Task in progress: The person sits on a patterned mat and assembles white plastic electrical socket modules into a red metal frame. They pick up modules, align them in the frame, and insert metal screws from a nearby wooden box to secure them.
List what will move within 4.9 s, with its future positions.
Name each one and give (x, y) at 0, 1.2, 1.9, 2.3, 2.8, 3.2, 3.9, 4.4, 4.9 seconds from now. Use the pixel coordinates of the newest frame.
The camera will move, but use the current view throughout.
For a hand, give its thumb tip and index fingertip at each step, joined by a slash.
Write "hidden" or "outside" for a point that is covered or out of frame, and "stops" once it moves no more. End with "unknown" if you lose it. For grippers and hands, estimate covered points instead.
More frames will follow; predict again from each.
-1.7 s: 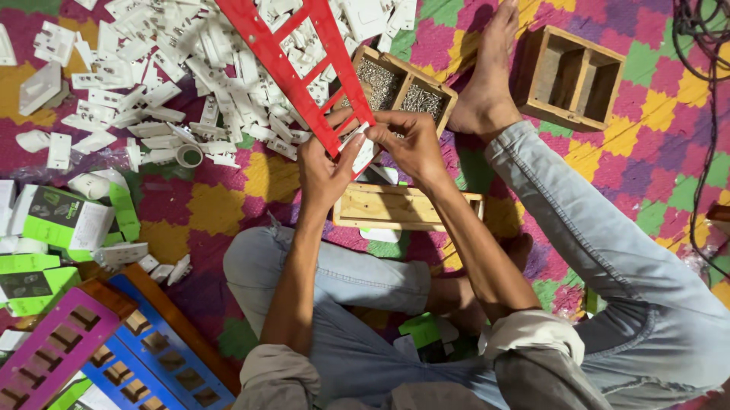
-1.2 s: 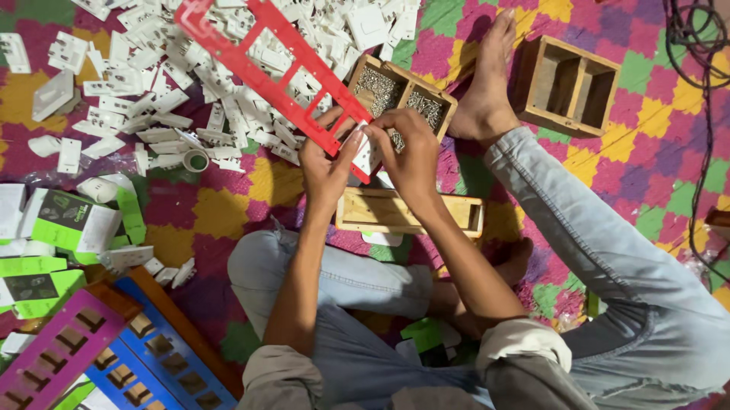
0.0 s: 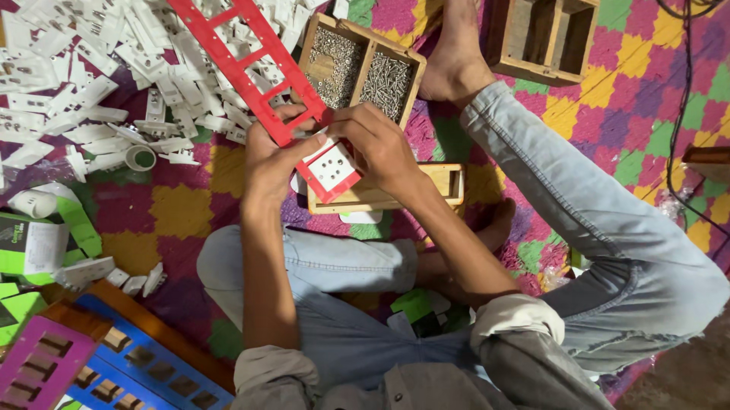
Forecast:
red frame with white socket modules: (265, 85) (228, 85) (222, 83) (220, 81) stops
left hand: (322, 139)/(311, 111) (295, 120)/(280, 98) stops
right hand: (342, 143)/(337, 128) (397, 107)/(393, 94) (380, 103)/(382, 89) (390, 92)/(386, 87) (381, 120)/(373, 104) (394, 86)/(386, 76) (407, 86)/(397, 67) (376, 102)/(380, 91) (378, 99)/(380, 94)

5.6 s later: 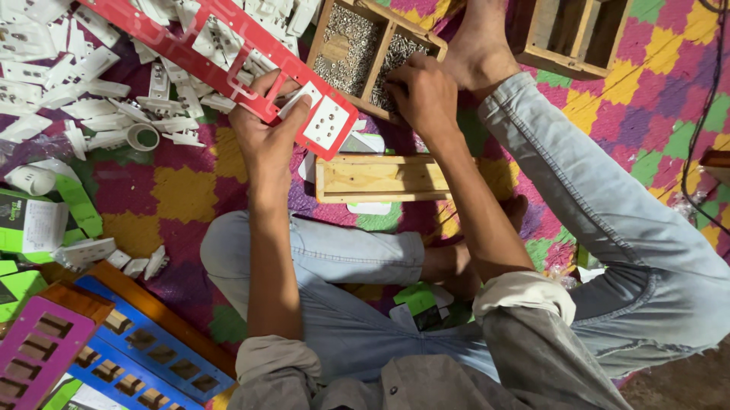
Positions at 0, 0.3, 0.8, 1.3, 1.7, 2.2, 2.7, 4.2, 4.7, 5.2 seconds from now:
red frame with white socket modules: (230, 52) (233, 50) (246, 49) (244, 50) (247, 49) (248, 51) (231, 17) (256, 37) (243, 32) (231, 21)
left hand: (307, 99)/(293, 78) (311, 99)/(296, 75) (325, 105)/(307, 75) (326, 104)/(307, 75) (326, 103)/(310, 76) (330, 105)/(313, 76) (329, 94)/(317, 80) (329, 82)/(322, 75) (323, 90)/(316, 86) (339, 102)/(327, 85)
right hand: (389, 86)/(391, 77) (393, 84)/(397, 76) (360, 104)/(354, 95) (344, 98)/(343, 92) (341, 98)/(341, 91) (344, 103)/(342, 98) (347, 101)/(343, 97) (354, 92)/(354, 110) (353, 95)/(352, 112) (349, 106)/(355, 98)

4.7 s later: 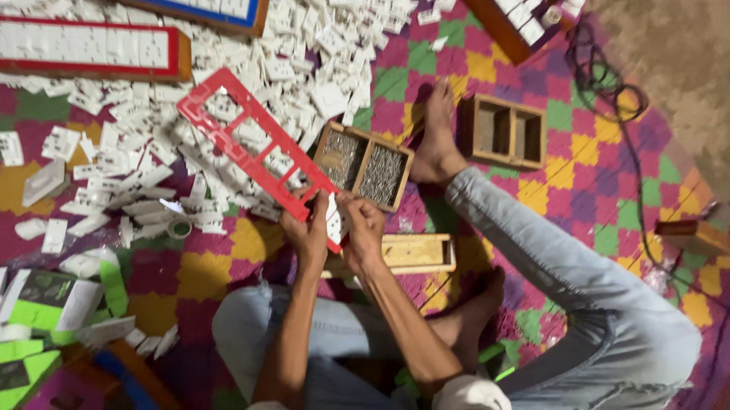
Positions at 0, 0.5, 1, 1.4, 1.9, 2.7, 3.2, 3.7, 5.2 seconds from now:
red frame with white socket modules: (265, 157) (258, 150) (284, 163) (296, 176) (296, 176) (251, 182) (234, 194) (232, 191) (233, 187)
left hand: (322, 194)/(317, 191) (334, 201)/(325, 189) (337, 211)/(329, 198) (341, 219)/(339, 201) (336, 217)/(336, 206) (307, 212)/(297, 201) (292, 215)/(273, 204) stops
right hand: (346, 196)/(345, 209) (343, 203)/(346, 197) (350, 211)/(349, 205) (357, 219)/(352, 214) (347, 220)/(347, 214) (405, 193)/(408, 184) (390, 213)/(390, 199) (383, 184)/(387, 174) (373, 203)/(376, 196)

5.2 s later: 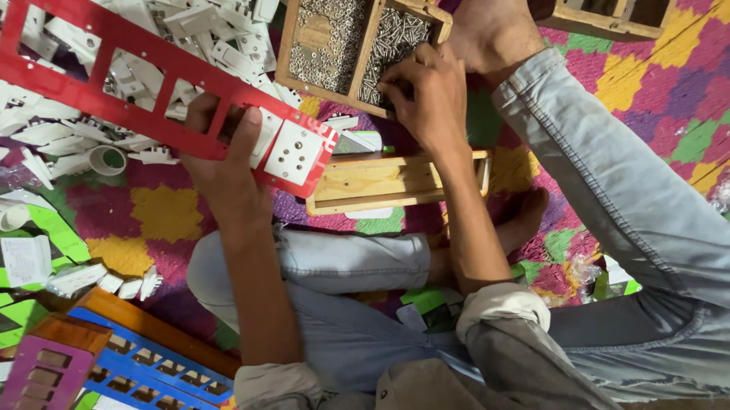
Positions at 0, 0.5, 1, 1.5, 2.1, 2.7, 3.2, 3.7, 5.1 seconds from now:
red frame with white socket modules: (154, 85) (178, 76) (183, 72) (189, 66) (188, 64) (191, 59) (192, 57) (193, 57) (221, 38)
left hand: (258, 116)/(228, 101) (285, 109)/(262, 93) (297, 105)/(274, 90) (307, 107)/(285, 91) (310, 111)/(287, 96) (295, 105)/(279, 99) (291, 104)/(280, 103) (290, 105)/(278, 104) (311, 106)/(304, 105)
right hand: (382, 86)/(387, 77) (399, 74)/(400, 67) (347, 117)/(339, 112) (327, 119)/(327, 110) (327, 120)/(324, 116) (322, 128)/(320, 124) (319, 124)/(318, 119) (320, 122)/(320, 116) (328, 113)/(322, 94)

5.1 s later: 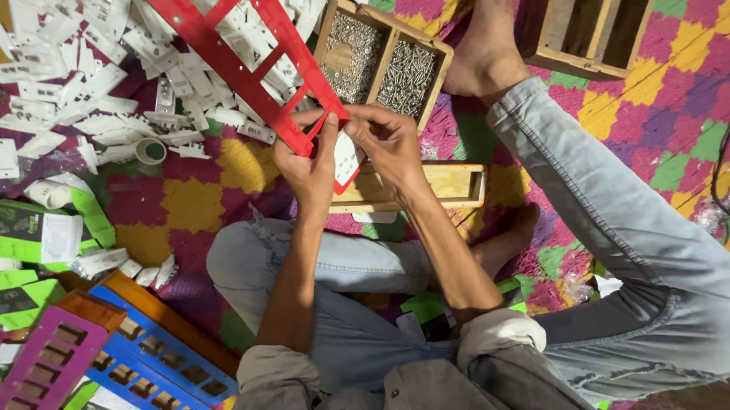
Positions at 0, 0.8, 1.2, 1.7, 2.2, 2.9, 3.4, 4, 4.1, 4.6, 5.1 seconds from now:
red frame with white socket modules: (262, 59) (272, 60) (280, 56) (289, 57) (301, 62) (278, 62) (293, 63) (322, 80) (322, 81) (331, 88) (322, 82)
left hand: (331, 119)/(325, 118) (330, 119)/(324, 118) (339, 115)/(328, 99) (349, 124)/(333, 102) (344, 124)/(332, 105) (341, 124)/(321, 100) (346, 126)/(326, 101) (323, 146)/(324, 130) (318, 149)/(322, 132) (317, 159)/(324, 136) (319, 159)/(319, 137)
right hand: (345, 127)/(341, 111) (345, 123)/(340, 113) (355, 119)/(357, 110) (366, 123)/(369, 118) (363, 125)/(364, 117) (355, 137)/(357, 108) (359, 134)/(360, 124) (352, 158)/(343, 147) (352, 163)/(338, 151) (342, 168)/(334, 164) (335, 169)/(336, 155)

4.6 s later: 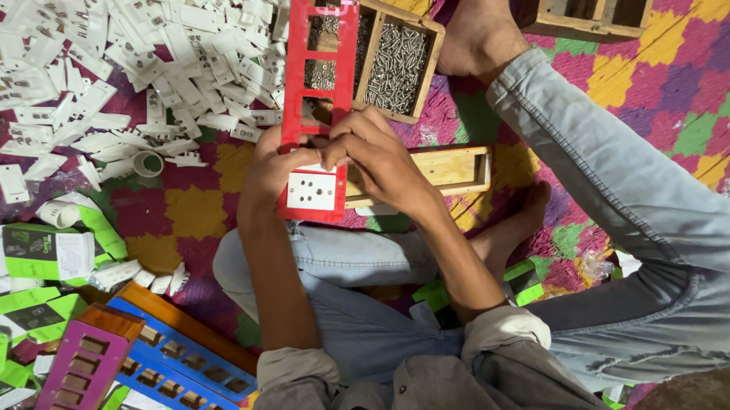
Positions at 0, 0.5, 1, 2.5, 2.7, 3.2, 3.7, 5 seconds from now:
red frame with white socket modules: (321, 80) (310, 75) (319, 81) (256, 83) (251, 84) (253, 80) (252, 79) (267, 75)
left hand: (314, 154)/(320, 130) (316, 153)/(315, 131) (314, 158)/(313, 130) (295, 130)/(278, 109) (295, 128)/(276, 108) (294, 127)/(275, 105) (294, 125)/(273, 103) (311, 122)/(290, 98)
right hand: (338, 161)/(328, 159) (331, 164)/(330, 149) (337, 165)/(331, 157) (415, 78)/(415, 65) (389, 97)/(383, 87) (394, 91)/(388, 79) (390, 85)/(387, 72) (388, 83)/(391, 81)

